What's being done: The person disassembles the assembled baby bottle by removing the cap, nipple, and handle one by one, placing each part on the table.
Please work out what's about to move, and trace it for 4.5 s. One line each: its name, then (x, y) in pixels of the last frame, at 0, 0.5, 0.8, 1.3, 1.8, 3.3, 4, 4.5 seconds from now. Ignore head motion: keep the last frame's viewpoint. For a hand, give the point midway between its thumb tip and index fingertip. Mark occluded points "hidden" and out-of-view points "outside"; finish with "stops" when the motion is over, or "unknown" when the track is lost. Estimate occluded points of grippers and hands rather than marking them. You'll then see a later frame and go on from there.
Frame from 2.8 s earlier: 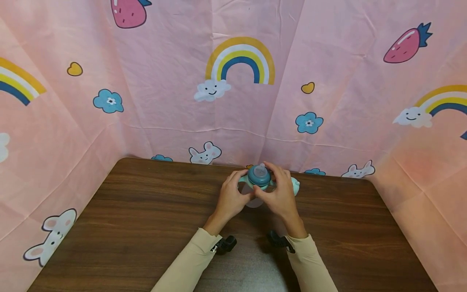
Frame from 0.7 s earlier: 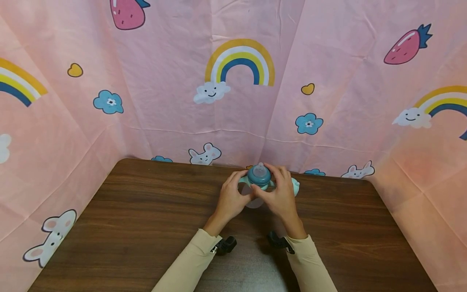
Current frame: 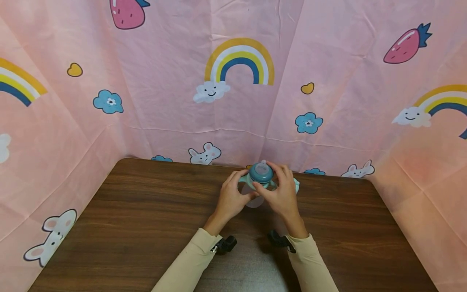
teal bottle collar with clear nipple: (261, 172) (265, 170) (268, 170) (274, 168) (280, 168) (295, 169) (302, 170) (307, 171)
right hand: (252, 172) (256, 170) (259, 169) (265, 168) (271, 167) (287, 169) (293, 169) (298, 170)

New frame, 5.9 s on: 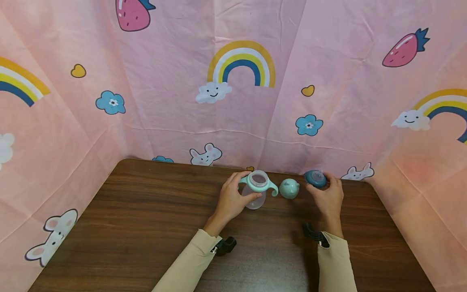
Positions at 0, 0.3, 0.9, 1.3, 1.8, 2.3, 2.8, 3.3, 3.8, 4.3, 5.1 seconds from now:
teal bottle collar with clear nipple: (316, 178) (316, 180) (316, 183) (315, 186) (315, 189) stops
right hand: (308, 179) (307, 181) (308, 184) (307, 187) (307, 189) (307, 190) stops

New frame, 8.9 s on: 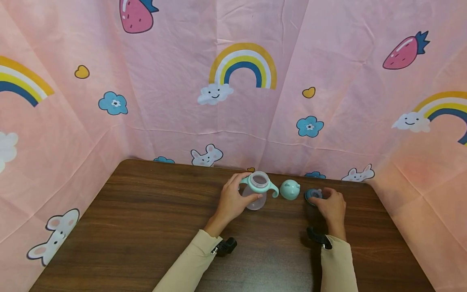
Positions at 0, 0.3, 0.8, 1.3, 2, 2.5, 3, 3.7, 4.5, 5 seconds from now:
right hand: (310, 193) (312, 189) (306, 178) (291, 176) (268, 185) (264, 187) stops

